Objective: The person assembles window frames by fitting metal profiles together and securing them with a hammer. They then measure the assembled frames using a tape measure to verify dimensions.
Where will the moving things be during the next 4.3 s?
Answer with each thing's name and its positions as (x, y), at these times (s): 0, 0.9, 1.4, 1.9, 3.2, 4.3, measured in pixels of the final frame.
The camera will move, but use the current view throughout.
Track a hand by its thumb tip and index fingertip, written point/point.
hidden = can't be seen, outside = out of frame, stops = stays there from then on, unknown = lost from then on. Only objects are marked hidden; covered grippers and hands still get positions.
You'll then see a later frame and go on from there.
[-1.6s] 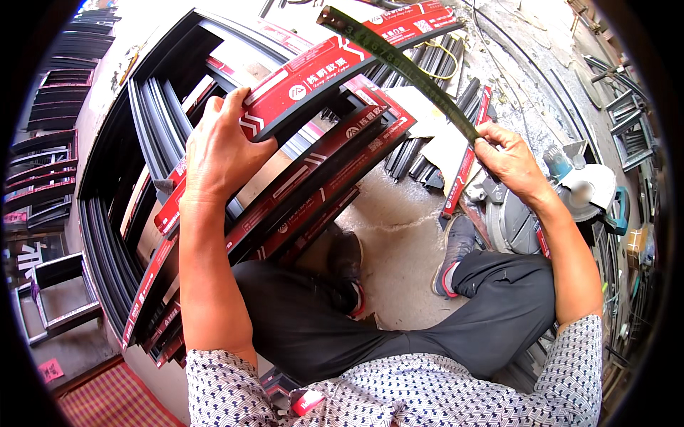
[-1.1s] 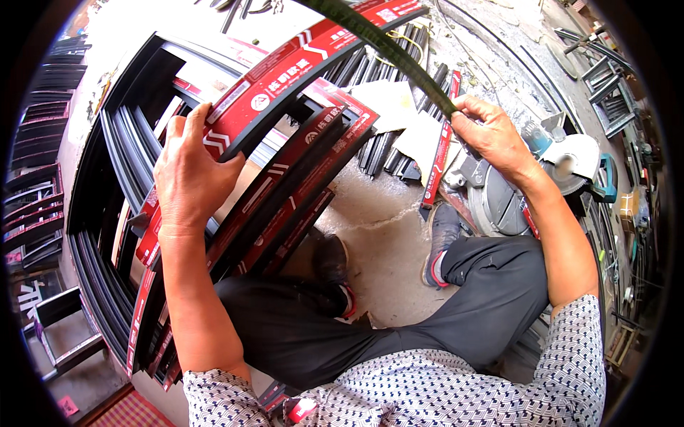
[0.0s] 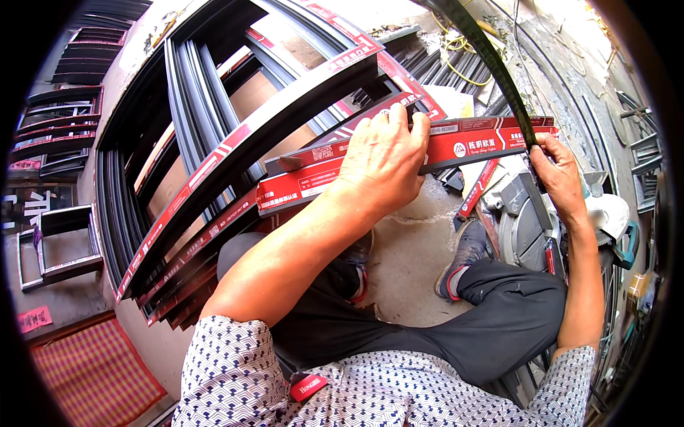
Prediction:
green tape measure: (500, 73) (474, 88) (469, 91) (473, 101) (451, 86) (263, 101)
red and gray metal profile with end pad: (411, 130) (387, 160) (418, 173) (416, 175) (421, 167) (421, 167)
red and gray metal profile: (417, 156) (403, 179) (426, 187) (422, 187) (424, 175) (424, 175)
left hand: (413, 168)/(416, 127) (423, 184)/(423, 146) (431, 197)/(427, 171) (421, 206)/(413, 178) (472, 200)/(459, 186) (321, 61)/(305, 57)
right hand: (531, 148)/(523, 145) (520, 150)/(514, 148) (517, 151)/(512, 147) (523, 158)/(519, 152) (506, 137)/(501, 133) (348, 45)/(342, 38)

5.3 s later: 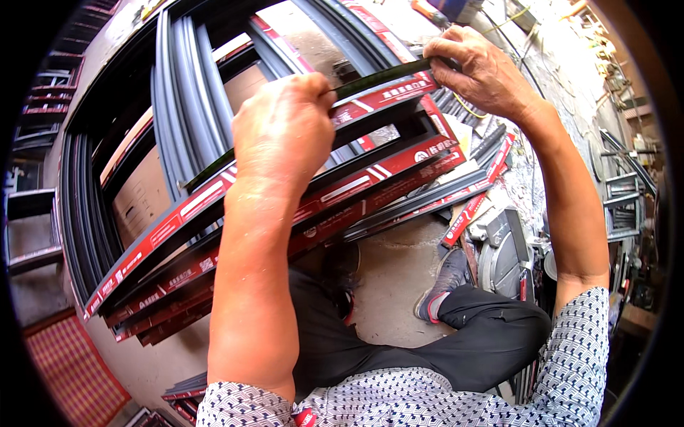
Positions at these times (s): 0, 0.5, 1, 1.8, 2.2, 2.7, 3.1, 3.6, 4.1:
green tape measure: (369, 81) (383, 76) (382, 73) (384, 72) (385, 72) (385, 72) (386, 72) (386, 71) (411, 88)
left hand: (326, 95)/(322, 96) (320, 100)/(315, 102) (320, 97)/(311, 108) (318, 99)/(310, 107) (320, 97)/(310, 105) (317, 98)/(307, 107) (319, 98)/(311, 106) (321, 97)/(311, 105) (360, 103)/(344, 107)
right hand: (438, 67)/(435, 57) (448, 66)/(440, 53) (447, 66)/(438, 54) (444, 67)/(433, 54) (447, 67)/(437, 57) (446, 66)/(438, 59) (447, 64)/(440, 59) (447, 64)/(439, 58) (473, 78)/(467, 67)

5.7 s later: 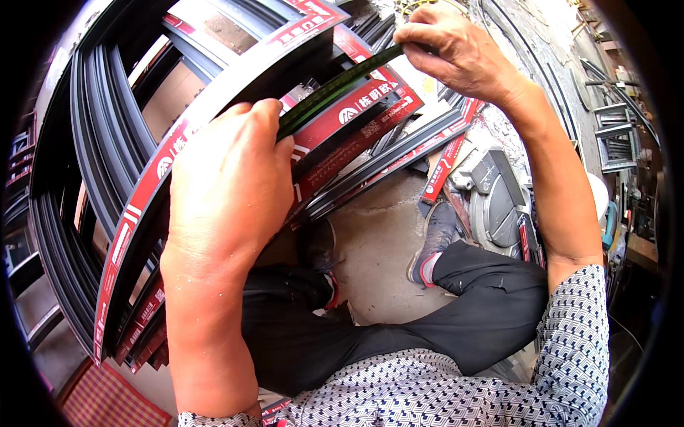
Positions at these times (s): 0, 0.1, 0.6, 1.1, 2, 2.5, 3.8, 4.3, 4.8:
green tape measure: (337, 85) (335, 88) (338, 85) (339, 86) (339, 84) (337, 84) (455, 104) outside (558, 101)
red and gray metal profile with end pad: (387, 158) (387, 158) (387, 158) (387, 158) (387, 158) (387, 158) (387, 158) (405, 147) (392, 139)
left hand: (283, 142)/(269, 112) (282, 142)/(269, 114) (279, 140)/(267, 115) (279, 138)/(267, 116) (284, 137)/(271, 122) (287, 141)/(271, 122) (478, 280)/(485, 253) (385, 200)/(376, 185) (362, 171)/(352, 155)
right hand: (416, 54)/(408, 40) (418, 58)/(411, 45) (412, 55)/(406, 46) (412, 54)/(409, 48) (409, 57)/(406, 49) (408, 57)/(405, 47) (554, 177)/(554, 166) (587, 183)/(579, 184) (586, 201)/(583, 198)

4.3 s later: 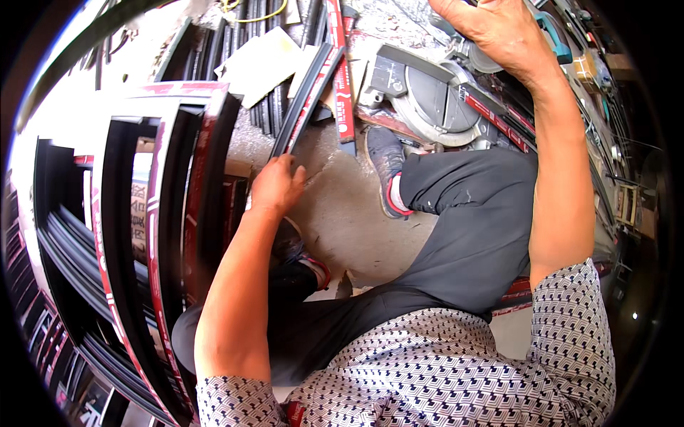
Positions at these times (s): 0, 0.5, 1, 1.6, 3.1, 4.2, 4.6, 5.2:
green tape measure: (112, 19) outside outside outside outside (136, 198) stops
red and gray metal profile with end pad: (294, 112) (298, 109) (289, 107) outside (125, 56) (86, 234) (86, 240) (88, 239)
left hand: (300, 169)/(289, 162) (285, 155)/(271, 148) (283, 137)/(272, 143) (322, 70)/(307, 71) (198, 92)/(208, 95) (32, 270)/(37, 240) (26, 281)/(35, 240) (29, 277)/(36, 235)
right hand: outside/(436, 5) (470, 17)/(464, 17) (473, 25)/(470, 19) outside (263, 76)/(254, 82) (279, 171)/(286, 176) (278, 171)/(288, 172) (273, 166)/(280, 163)

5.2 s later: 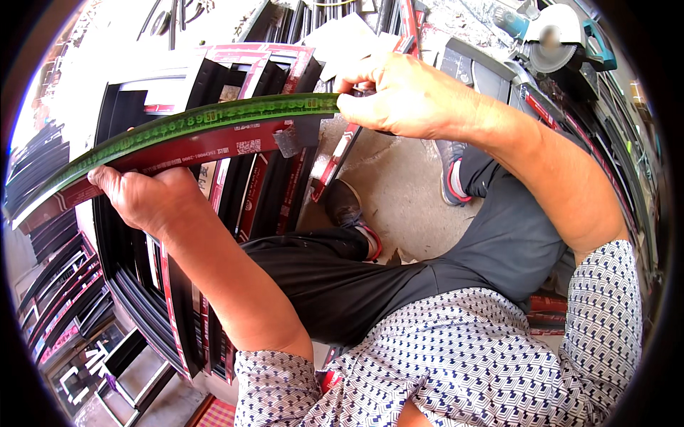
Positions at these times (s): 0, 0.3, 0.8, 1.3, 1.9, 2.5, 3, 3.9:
green tape measure: (219, 114) (221, 113) (220, 114) (217, 116) (214, 116) (188, 116) (204, 54) outside
red and gray metal profile with end pad: (155, 159) (155, 160) (149, 165) (148, 164) (151, 163) (146, 155) (149, 148) (162, 108)
left hand: (86, 168)/(103, 142) (87, 171)/(100, 145) (85, 178)/(93, 155) (84, 180)/(94, 155) (87, 178)/(97, 148) (106, 168)/(122, 135) (126, 137)/(147, 128) (139, 96)/(150, 92)
right hand: (347, 106)/(352, 108) (348, 111)/(349, 103) (354, 104)/(353, 100) (355, 102)/(356, 101) (357, 101)/(361, 100) (368, 98)/(371, 103) (379, 79)/(378, 84) (409, 21)/(407, 25)

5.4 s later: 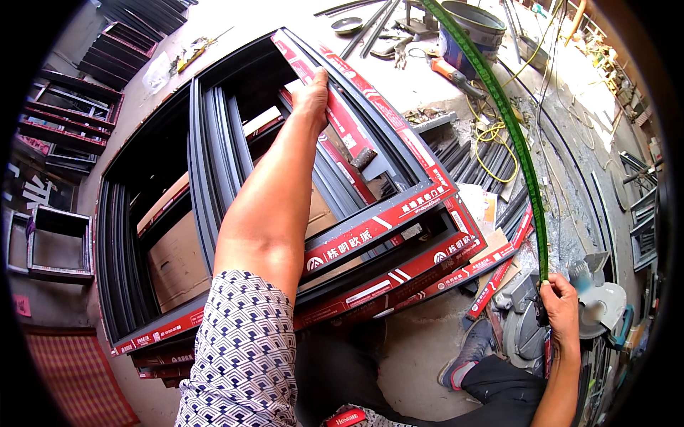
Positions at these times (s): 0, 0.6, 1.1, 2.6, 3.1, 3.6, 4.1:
green tape measure: (519, 144) (516, 137) (522, 149) (513, 140) (521, 158) (565, 246) (601, 317)
red and gray metal profile with end pad: (337, 109) (341, 105) (344, 107) (344, 102) (341, 105) (298, 82) (415, 75)
left hand: (323, 67)/(330, 75) (326, 66)/(328, 71) (332, 64)/(332, 71) (333, 65)/(330, 76) (338, 63)/(330, 74) (305, 41)/(308, 47) (462, 36)/(444, 35)
right hand: (542, 283)/(539, 286) (541, 282)/(537, 283) (540, 282)/(536, 281) (538, 280)/(534, 282) (540, 281)/(535, 282) (558, 296)/(553, 292) (596, 327)/(590, 324)

